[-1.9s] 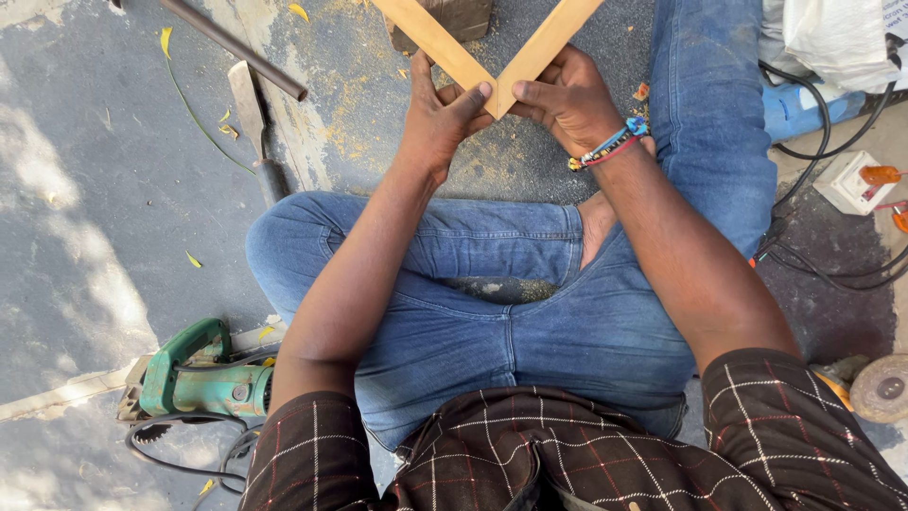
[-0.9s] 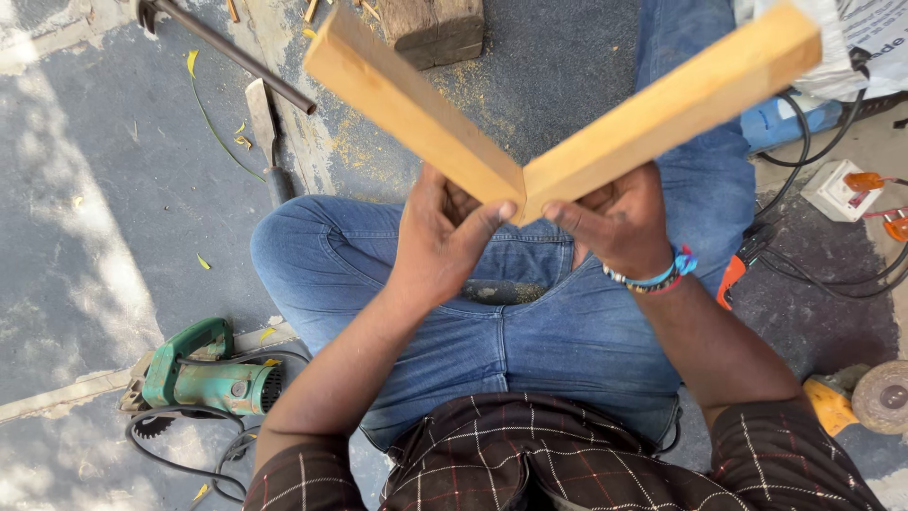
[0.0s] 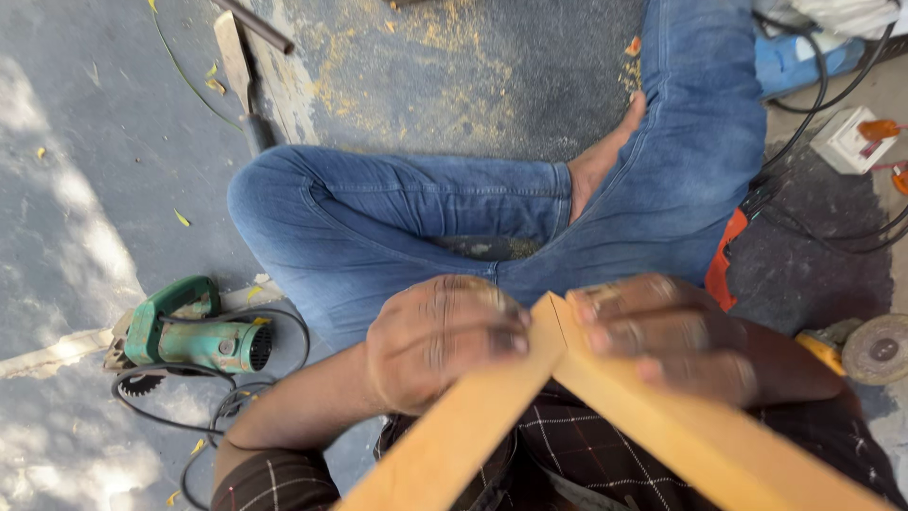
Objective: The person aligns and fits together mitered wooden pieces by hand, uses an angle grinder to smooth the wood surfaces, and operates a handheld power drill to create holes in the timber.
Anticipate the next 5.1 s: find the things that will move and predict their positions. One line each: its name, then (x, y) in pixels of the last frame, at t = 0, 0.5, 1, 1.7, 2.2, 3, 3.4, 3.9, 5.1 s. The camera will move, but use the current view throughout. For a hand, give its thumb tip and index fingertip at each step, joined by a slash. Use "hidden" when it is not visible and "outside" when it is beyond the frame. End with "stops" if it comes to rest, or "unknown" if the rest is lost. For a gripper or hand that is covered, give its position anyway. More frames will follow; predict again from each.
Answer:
shorter mitered wooden strip: (457, 433) (489, 460) (480, 452) (481, 453) (471, 449) (387, 352) (420, 104) (411, 98) (408, 105)
longer mitered wooden strip: (695, 447) (680, 453) (686, 441) (695, 441) (716, 441) (720, 293) (581, 88) (543, 82) (532, 81)
left hand: (525, 372)/(523, 338) (522, 397)/(533, 401) (531, 382)/(541, 366) (524, 368)/(529, 355) (517, 365)/(521, 352) (519, 293)/(524, 266) (478, 165)/(483, 147) (464, 145)/(468, 143) (455, 140)/(461, 147)
right hand: (611, 400)/(635, 367) (694, 464)/(679, 416) (700, 414)/(696, 372) (686, 413)/(692, 375) (703, 386)/(708, 358) (624, 292)/(658, 232) (516, 162)/(525, 130) (497, 140)/(502, 117) (488, 140)/(494, 118)

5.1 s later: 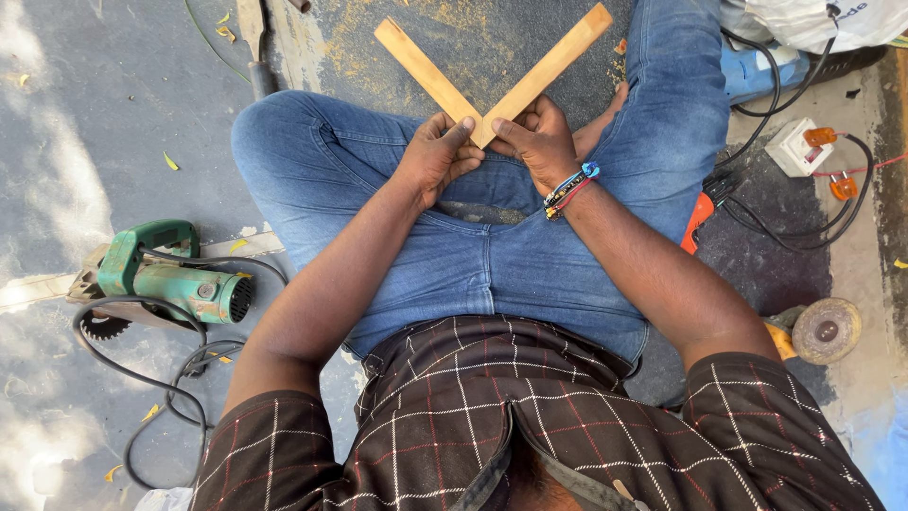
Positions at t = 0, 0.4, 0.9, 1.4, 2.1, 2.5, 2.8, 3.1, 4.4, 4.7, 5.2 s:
shorter mitered wooden strip: (427, 77) (426, 73) (426, 74) (426, 74) (429, 76) (420, 76) (432, 97) (431, 355) (458, 78) (441, 92) (466, 81)
longer mitered wooden strip: (546, 71) (547, 73) (544, 77) (548, 74) (548, 75) (577, 83) (661, 138) (718, 370) (653, 73) (587, 80) (579, 87)
left hand: (467, 117)/(470, 126) (467, 117)/(469, 125) (467, 118)/(467, 127) (469, 119)/(467, 126) (470, 121)/(468, 125) (476, 148)/(475, 129) (503, 193)/(499, 173) (541, 294)/(551, 258) (519, 157)/(520, 146) (491, 149)/(492, 139) (508, 145)/(501, 138)
right hand: (499, 120)/(505, 102) (499, 121)/(505, 102) (499, 120)/(502, 103) (499, 121)/(504, 102) (501, 122)/(505, 101) (509, 150)/(528, 121) (540, 192)/(555, 149) (625, 293)/(651, 272) (560, 153)/(562, 133) (521, 150)/(533, 122) (531, 134)/(531, 117)

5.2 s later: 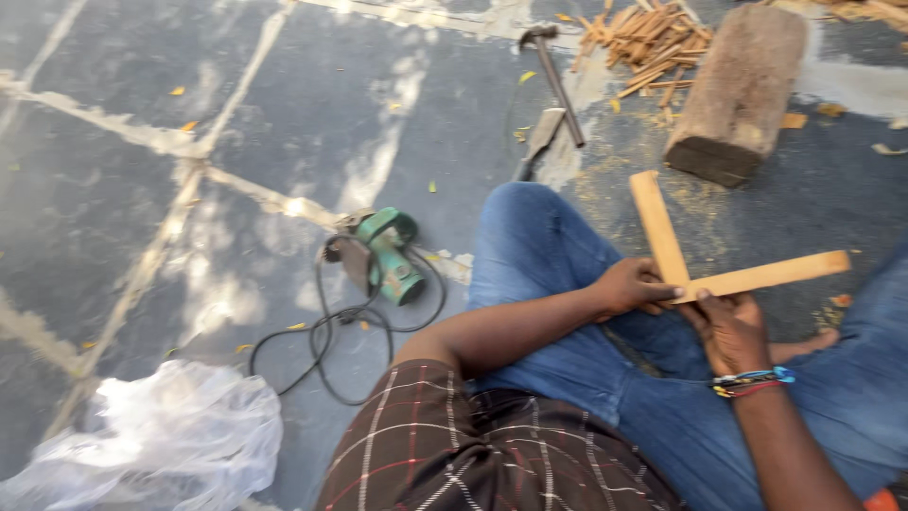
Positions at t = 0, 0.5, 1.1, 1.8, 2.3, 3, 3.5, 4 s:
shorter mitered wooden strip: (661, 233) (656, 222) (664, 192) (654, 182) (647, 187) (652, 186) stops
longer mitered wooden strip: (763, 275) (765, 261) (756, 219) (738, 203) (727, 199) (731, 174) (727, 174) (728, 165)
left hand: (677, 293)/(670, 288) (673, 278)/(674, 270) (690, 235)/(686, 247) (684, 230)/(662, 248) (639, 220)/(662, 182) (659, 216)/(667, 184) (666, 208)/(663, 184) (668, 201)/(662, 185)
right hand: (702, 293)/(706, 282) (697, 281)/(704, 269) (705, 236)/(704, 237) (696, 226)/(726, 217) (690, 247)/(713, 201) (709, 229)/(734, 181) stops

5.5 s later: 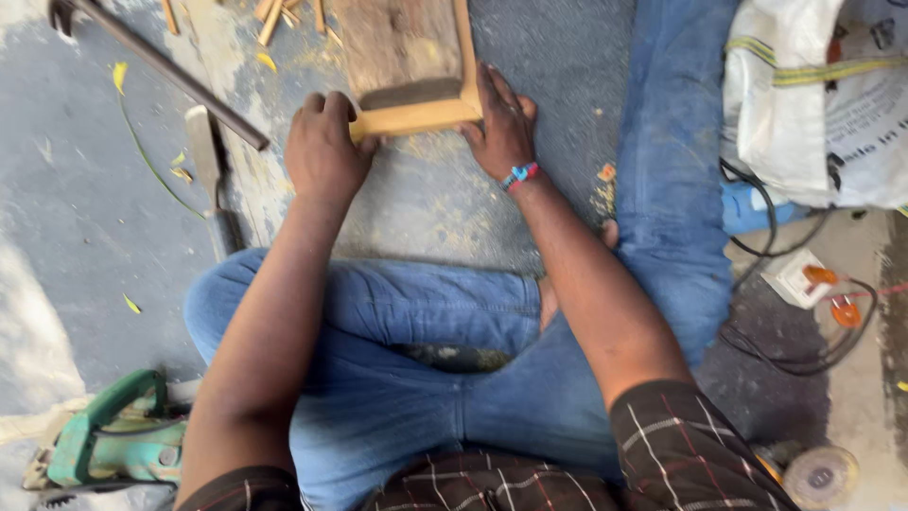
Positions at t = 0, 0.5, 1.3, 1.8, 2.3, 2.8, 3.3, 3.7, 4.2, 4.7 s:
longer mitered wooden strip: (465, 38) (467, 50) (455, 79) (460, 65) (459, 58) (460, 60) (460, 62) (458, 67) stops
left hand: (381, 143)/(350, 120) (402, 145)/(359, 106) (382, 148)/(342, 117) (401, 147)/(346, 113) stops
right hand: (461, 129)/(484, 65) (461, 131)/(485, 66) (445, 130)/(470, 69) (452, 133)/(476, 68) (452, 135)/(476, 65) (461, 132)/(477, 68) (482, 118)/(471, 64) (480, 122)/(469, 66) (478, 121)/(469, 68) (475, 128)/(469, 67)

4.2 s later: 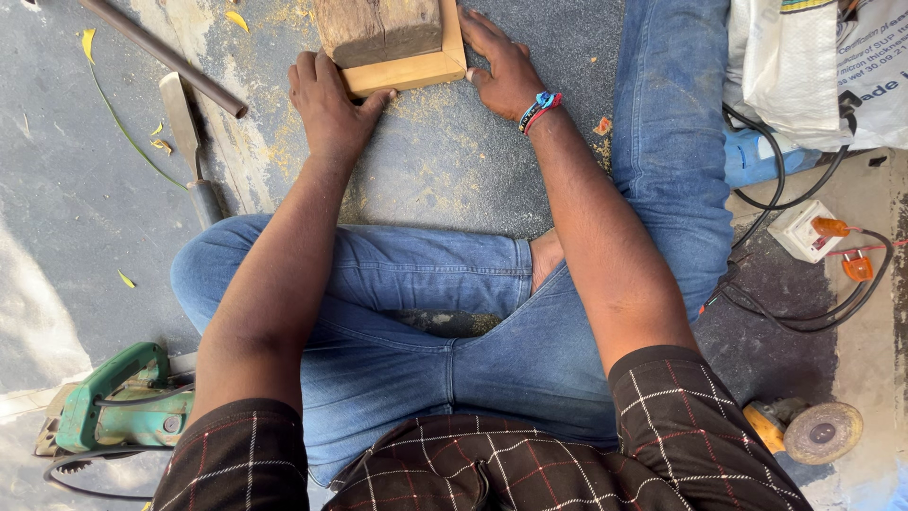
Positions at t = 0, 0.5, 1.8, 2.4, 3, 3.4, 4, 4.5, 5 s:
longer mitered wooden strip: (450, 14) (449, 15) (456, 19) (463, 44) (464, 42) (464, 43) (461, 26) (463, 26) (462, 3)
left hand: (390, 94)/(331, 56) (392, 92)/(327, 54) (399, 99)/(318, 31) (379, 105)/(343, 72) (378, 106)/(343, 66) (375, 102)/(341, 63) (395, 96)/(336, 56) (397, 97)/(341, 58) (395, 91)/(340, 49)
right hand: (471, 73)/(461, 13) (468, 81)/(461, 12) (455, 78)/(470, 17) (461, 80)/(470, 34) (461, 75)/(471, 28) (462, 76)/(470, 30) (471, 69)/(467, 18) (457, 71)/(471, 11) (447, 77)/(464, 10)

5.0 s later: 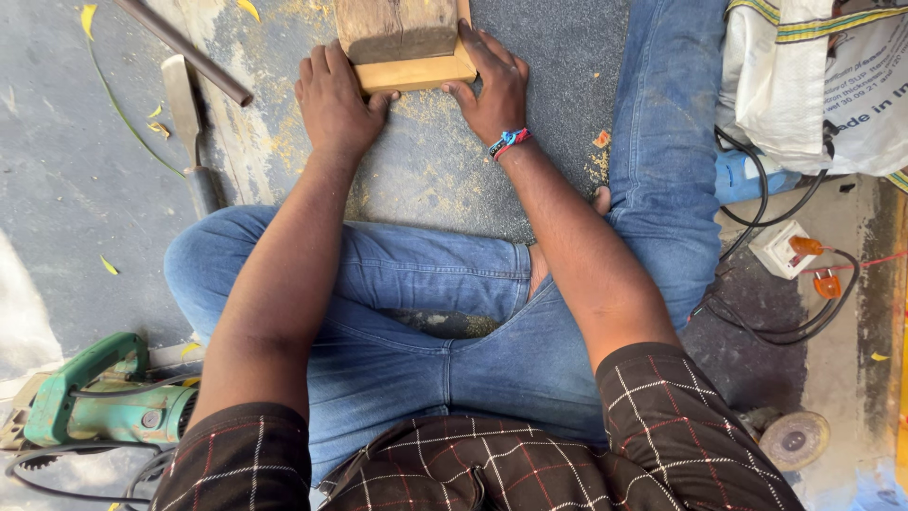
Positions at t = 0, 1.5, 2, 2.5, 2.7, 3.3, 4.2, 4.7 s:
shorter mitered wooden strip: (400, 75) (388, 76) (385, 77) (386, 75) (387, 79) (391, 90) (388, 108) (382, 105)
longer mitered wooden strip: (464, 14) outside outside outside (455, 1) (457, 11) (448, 26) (447, 24)
left hand: (390, 95)/(336, 47) (425, 108)/(458, 71) (433, 104)/(458, 68) (434, 107)/(459, 74) (433, 108)/(459, 74) (434, 113)/(460, 87) (444, 127)/(467, 76) (452, 117)/(460, 80)
right hand: (443, 85)/(466, 22) (461, 83)/(455, 37) (464, 83)/(454, 39) (466, 88)/(453, 37) (466, 88)/(454, 37) (467, 99)/(456, 50) (450, 117)/(451, 93) (462, 111)/(451, 94)

